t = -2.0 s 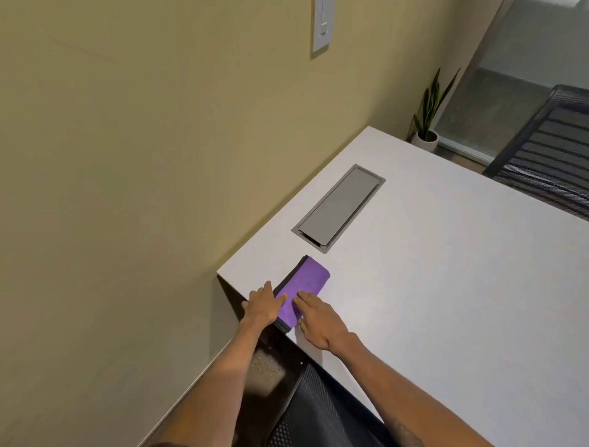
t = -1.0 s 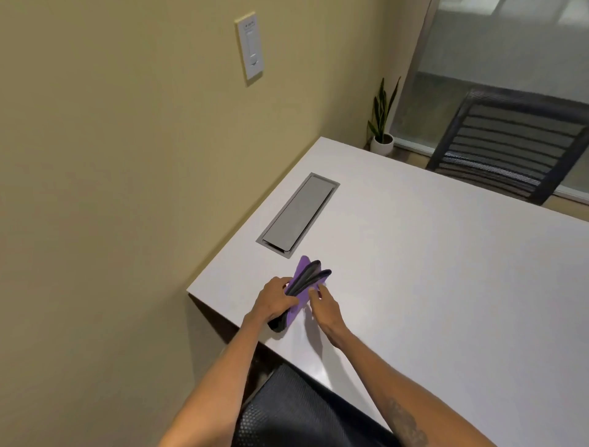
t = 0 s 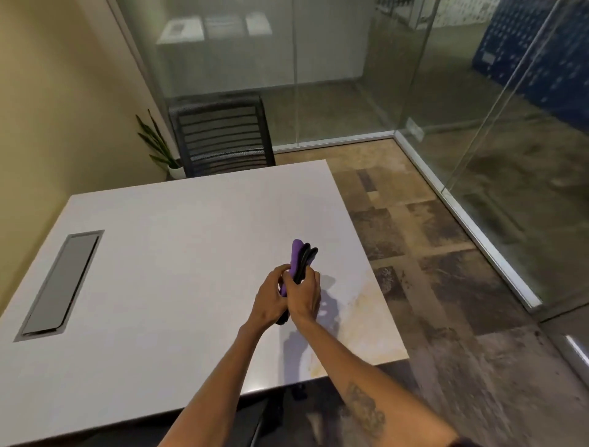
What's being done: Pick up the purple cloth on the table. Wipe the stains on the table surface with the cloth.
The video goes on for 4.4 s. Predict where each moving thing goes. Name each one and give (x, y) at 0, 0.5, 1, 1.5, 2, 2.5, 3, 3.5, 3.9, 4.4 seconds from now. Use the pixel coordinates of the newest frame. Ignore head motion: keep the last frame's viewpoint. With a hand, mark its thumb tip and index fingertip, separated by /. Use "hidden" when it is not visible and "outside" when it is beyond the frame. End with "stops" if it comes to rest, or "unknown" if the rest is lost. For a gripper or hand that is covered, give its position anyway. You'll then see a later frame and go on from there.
purple cloth with black trim: (296, 273) (391, 282) (377, 260) (361, 272) (355, 267) (353, 263) (366, 297) (386, 345) (367, 314) (360, 303)
left hand: (294, 294)/(295, 271) (368, 300)/(352, 280) (303, 308)/(287, 291) (288, 316)/(283, 301) (285, 320)/(282, 300) (284, 318)/(282, 299) (284, 317)/(281, 301) (284, 332)/(281, 312) (284, 331)/(279, 312) (282, 328)/(275, 310)
right hand: (286, 272)/(294, 272) (392, 279)/(394, 273) (383, 269)/(384, 259) (357, 280)/(353, 263) (348, 271)/(345, 249) (349, 263)/(344, 244) (361, 297)/(353, 277) (375, 340)/(372, 314) (358, 301)/(360, 282) (351, 297)/(348, 276)

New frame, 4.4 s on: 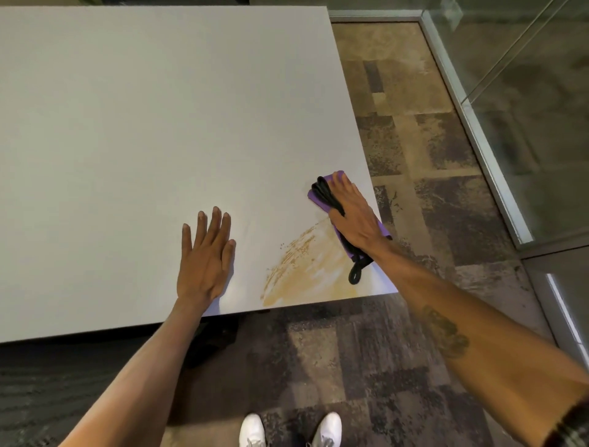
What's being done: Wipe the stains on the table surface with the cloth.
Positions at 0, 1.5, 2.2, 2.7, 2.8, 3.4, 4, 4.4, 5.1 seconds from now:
purple cloth with black trim: (346, 218) (310, 217) (295, 271) (286, 294) (283, 299) (283, 304) (285, 299) (334, 299) (284, 309)
left hand: (227, 241)/(222, 215) (224, 249)/(202, 224) (213, 250)/(195, 230) (208, 252)/(197, 231) (209, 251)/(197, 231) (212, 252)/(204, 230) stops
right hand: (334, 208)/(335, 179) (301, 205)/(311, 177) (285, 270)/(273, 239) (273, 303)/(249, 274) (273, 308)/(247, 281) (266, 320)/(234, 302) (271, 323)/(240, 312) (314, 322)/(288, 311) (273, 331)/(241, 337)

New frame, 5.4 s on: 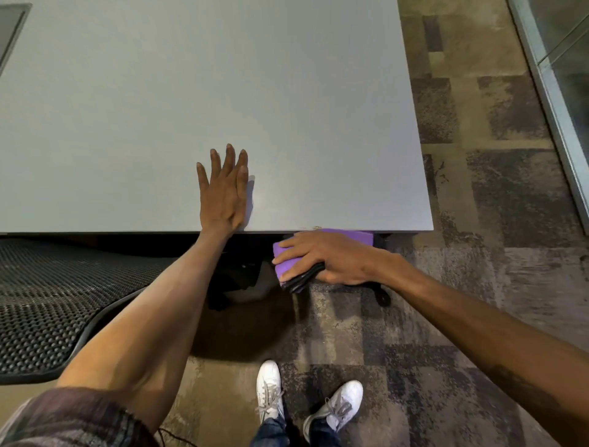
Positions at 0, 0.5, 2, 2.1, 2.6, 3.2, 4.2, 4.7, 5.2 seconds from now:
purple cloth with black trim: (322, 256) (363, 189) (362, 155) (352, 158) (299, 217) (329, 232) (469, 254) (434, 219) (424, 148)
left hand: (244, 175)/(239, 154) (237, 168)/(229, 152) (238, 170)/(235, 152) (238, 170)/(235, 152) (238, 169)/(234, 151) (259, 173)/(257, 149) (315, 161)/(313, 138) (319, 162)/(314, 137) (321, 161)/(314, 136)
right hand: (311, 272)/(279, 272) (357, 177)/(356, 141) (358, 142)/(351, 116) (345, 143)/(335, 119) (277, 222)/(257, 200) (315, 246)/(289, 233) (472, 234)/(458, 228) (432, 190)/(428, 196) (431, 125)/(430, 127)

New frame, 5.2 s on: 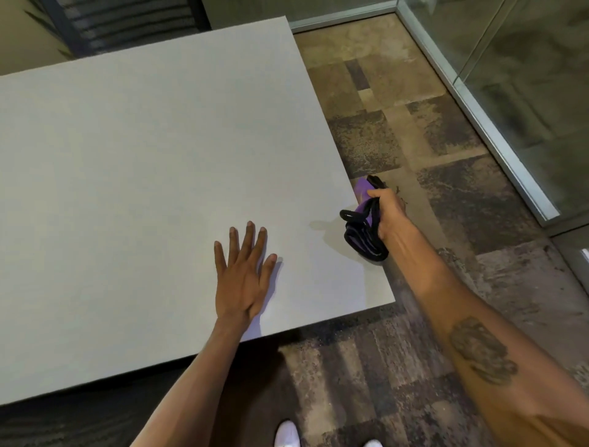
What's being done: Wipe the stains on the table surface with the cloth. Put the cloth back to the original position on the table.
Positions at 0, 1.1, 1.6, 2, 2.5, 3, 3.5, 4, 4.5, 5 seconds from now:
purple cloth with black trim: (366, 219) hidden hidden hidden (409, 311) (380, 325) (281, 359) (268, 360) (211, 328) (93, 323)
left hand: (270, 257)/(258, 230) (267, 254)/(259, 229) (269, 255)/(259, 230) (268, 256)/(259, 231) (267, 257)/(260, 233) (265, 260)/(259, 233) (244, 256)/(246, 232) (227, 267)/(236, 266) (152, 326)/(171, 308) (101, 406)/(84, 360)

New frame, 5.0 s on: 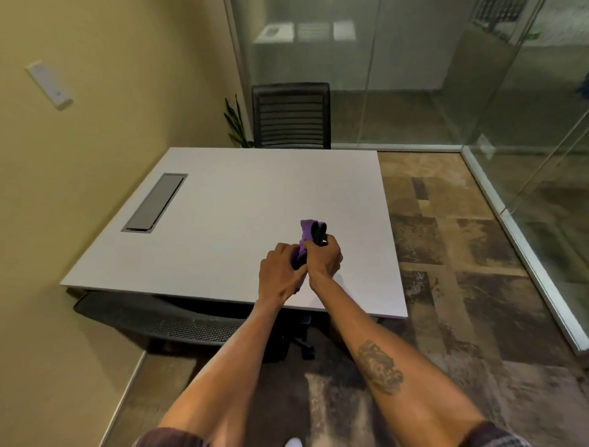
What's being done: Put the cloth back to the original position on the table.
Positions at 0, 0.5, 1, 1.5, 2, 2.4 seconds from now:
purple cloth with black trim: (309, 241) (253, 241) (183, 221) (142, 229) (129, 250) (128, 252)
left hand: (310, 260)/(301, 252) (244, 245)/(241, 239) (173, 224)/(174, 219) (129, 229)/(133, 231) (118, 243)/(120, 249) (116, 247)/(121, 253)
right hand: (306, 241)/(316, 238) (278, 230)/(278, 227) (196, 218)/(200, 216) (149, 229)/(154, 230) (131, 247)/(137, 248) (133, 253)/(133, 251)

